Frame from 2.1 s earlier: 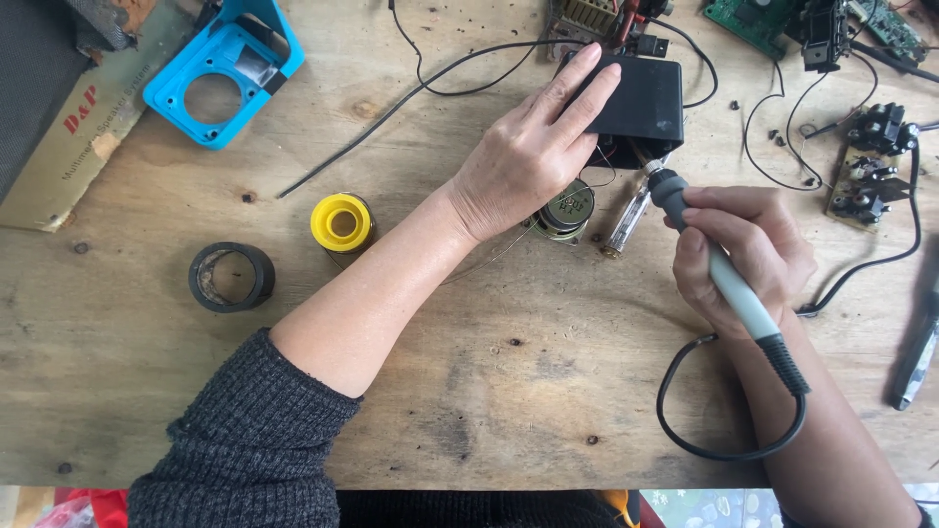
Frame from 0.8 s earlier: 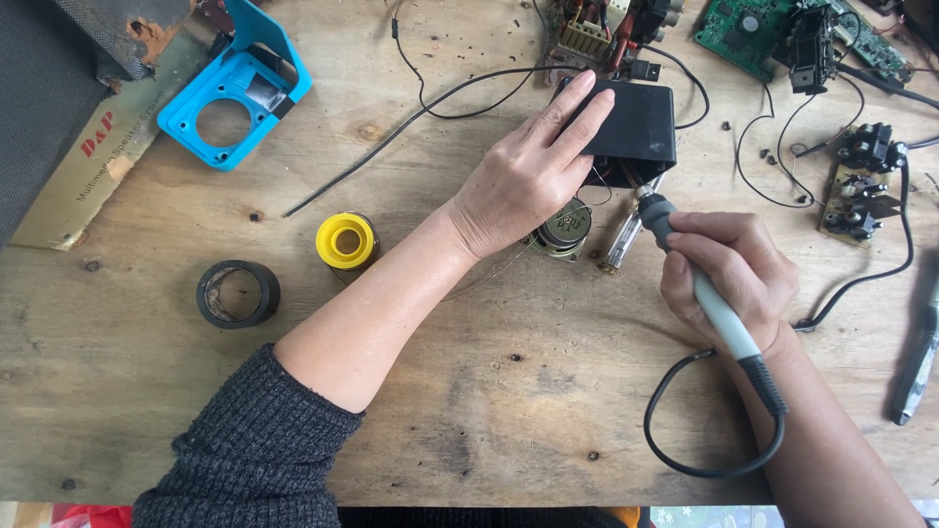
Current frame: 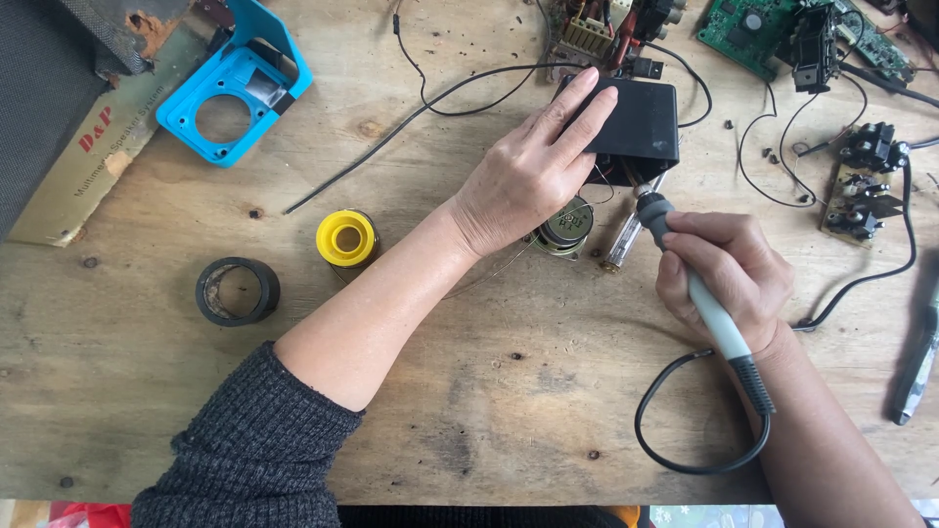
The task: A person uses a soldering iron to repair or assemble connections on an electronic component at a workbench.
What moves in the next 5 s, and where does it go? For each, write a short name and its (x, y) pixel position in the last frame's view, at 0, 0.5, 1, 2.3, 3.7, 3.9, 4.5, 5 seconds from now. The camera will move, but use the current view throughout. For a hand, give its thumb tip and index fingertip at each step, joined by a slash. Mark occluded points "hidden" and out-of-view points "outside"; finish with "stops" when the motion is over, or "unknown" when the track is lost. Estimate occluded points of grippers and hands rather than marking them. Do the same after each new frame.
grey and pale blue soldering iron: (698, 292) (690, 291) (681, 298) (667, 302) stops
left hand: (582, 129)/(591, 119) (584, 132)/(595, 118) (583, 131)/(581, 140) (586, 133)/(577, 150) (583, 129)/(592, 122) (583, 131)/(597, 109) (581, 131)/(595, 112) (585, 132)/(582, 135)
right hand: (672, 256)/(671, 240) (665, 253)/(665, 243) (653, 261)/(652, 248) (641, 261)/(641, 253) (644, 259)/(644, 248) (637, 264)/(641, 252) (640, 266)/(643, 254) (643, 259)/(646, 250)

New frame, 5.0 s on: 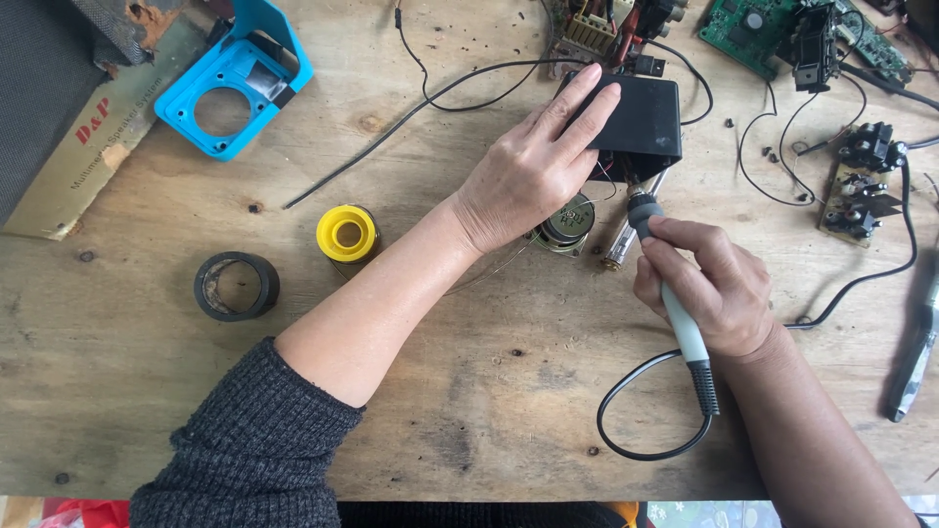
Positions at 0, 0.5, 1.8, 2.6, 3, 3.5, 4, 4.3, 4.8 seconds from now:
left hand: (588, 128)/(586, 131) (584, 126)/(599, 107) (585, 126)/(593, 118) (588, 128)/(595, 118) (586, 125)/(602, 100) (586, 126)/(594, 118) (584, 127)/(606, 93) (585, 126)/(609, 91) (586, 125)/(596, 114)

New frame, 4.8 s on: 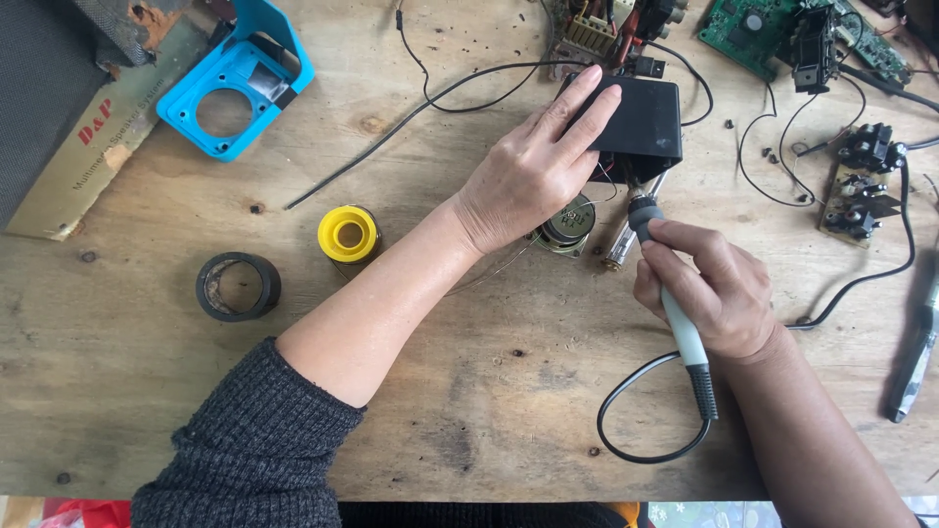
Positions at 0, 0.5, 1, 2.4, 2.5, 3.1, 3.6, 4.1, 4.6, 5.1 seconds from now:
left hand: (586, 126)/(596, 115) (586, 128)/(594, 120) (586, 127)/(601, 107) (586, 128)/(599, 111) (585, 128)/(604, 99) (585, 128)/(604, 100) (586, 127)/(593, 123) (588, 128)/(595, 121) (588, 128)/(590, 134) (585, 129)/(605, 97)

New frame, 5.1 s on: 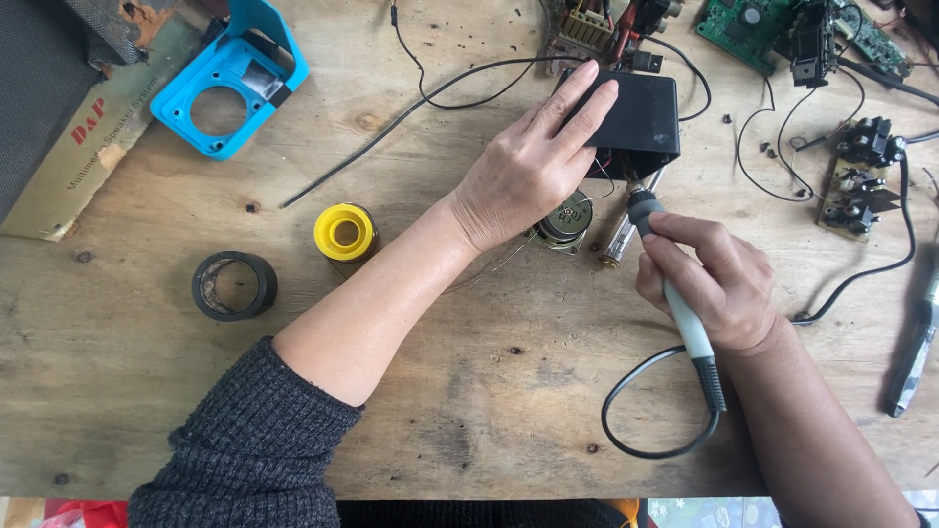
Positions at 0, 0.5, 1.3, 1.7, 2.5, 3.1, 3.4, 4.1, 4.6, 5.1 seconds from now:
grey and pale blue soldering iron: (673, 290) (677, 295) (670, 291) (671, 289) (681, 288) (676, 290) (680, 292) (682, 292) (682, 282) (721, 273)
left hand: (582, 124)/(602, 91) (585, 122)/(598, 101) (584, 122)/(605, 89) (584, 121)/(599, 101) (586, 121)/(586, 125) (582, 121)/(596, 103) (580, 121)/(600, 93) (582, 122)/(600, 98) (584, 120)/(595, 107) (583, 120)/(602, 89)
right hand: (647, 252)/(648, 240) (652, 259)/(654, 249) (649, 253)/(648, 246) (647, 250)/(648, 240) (655, 247)/(656, 242) (652, 252)/(653, 246) (658, 254)/(656, 244) (659, 251)/(660, 245) (653, 246)/(654, 236) (695, 233)/(691, 225)

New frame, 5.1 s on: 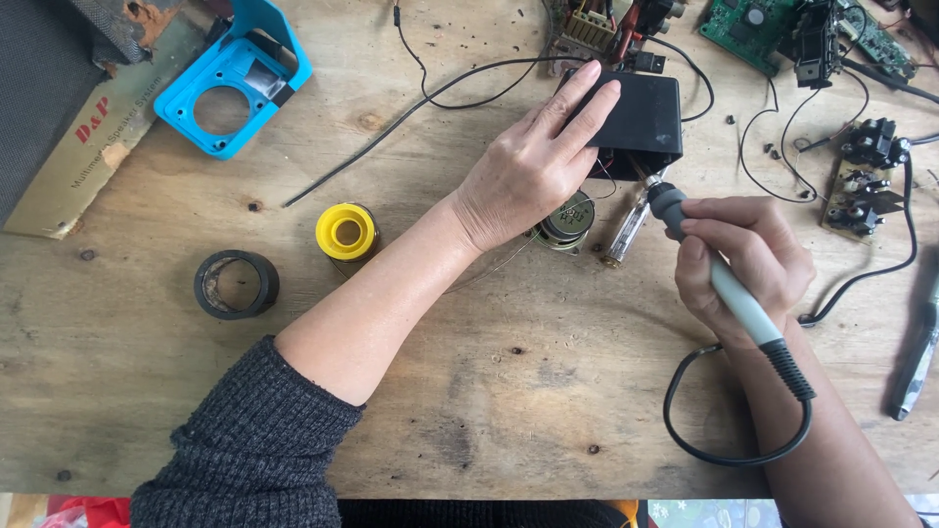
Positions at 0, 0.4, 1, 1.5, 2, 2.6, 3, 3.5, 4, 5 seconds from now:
grey and pale blue soldering iron: (722, 276) (754, 258) (755, 249) (751, 253) (751, 263) (727, 265) (717, 277) (711, 282) (707, 278) (699, 286)
left hand: (584, 122)/(603, 91) (582, 122)/(595, 108) (579, 123)/(608, 86) (576, 122)/(604, 90) (575, 120)/(603, 89) (580, 121)/(601, 90) (576, 120)/(607, 85) stops
right hand: (696, 235)/(692, 227) (733, 219)/(727, 214) (733, 209)/(730, 209) (731, 215)/(723, 212) (735, 227)/(729, 225) (708, 230)/(702, 225) (693, 242)/(692, 231) (687, 247)/(686, 235) (685, 245)/(684, 235) (673, 248)/(672, 238)

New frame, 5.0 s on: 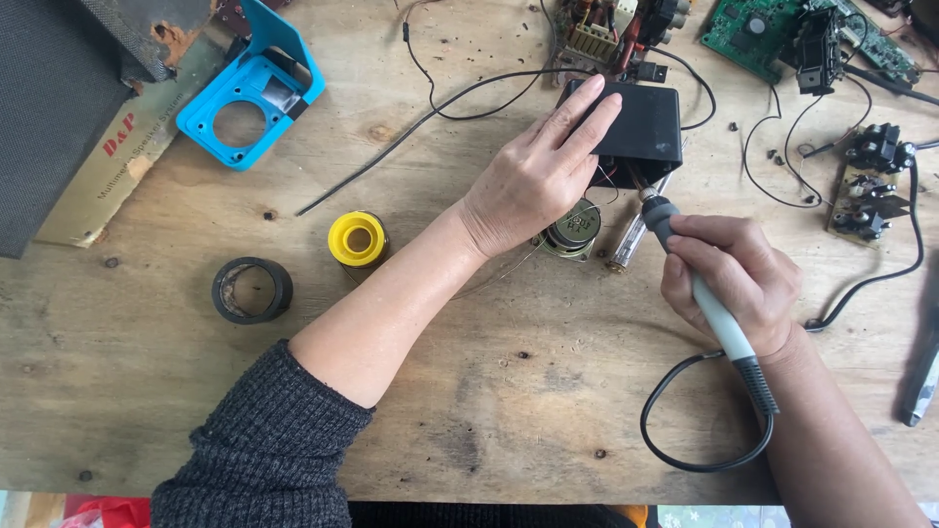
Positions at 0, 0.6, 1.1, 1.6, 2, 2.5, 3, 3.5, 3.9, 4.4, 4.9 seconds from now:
grey and pale blue soldering iron: (701, 290) (694, 288) (692, 293) (692, 292) (711, 282) (723, 279) (677, 281) (681, 282) (677, 282) (688, 279) (692, 282)
left hand: (583, 132)/(610, 100) (586, 132)/(609, 105) (585, 133)/(606, 110) (587, 132)/(606, 111) (590, 132)/(591, 139) (594, 136)/(611, 116) (603, 138)/(599, 137) (614, 124)/(613, 121) (609, 120)/(609, 127) (608, 120)/(602, 134) (602, 121)/(634, 85)
right hand: (675, 253)/(674, 244) (666, 253)/(666, 244) (662, 258)/(664, 248) (663, 257)/(662, 246) (679, 251)/(686, 238) (696, 255)/(692, 231) (659, 265)/(661, 244) (662, 261)/(663, 235) (663, 255)/(667, 230) (672, 251)/(674, 227) (675, 256)/(678, 231)

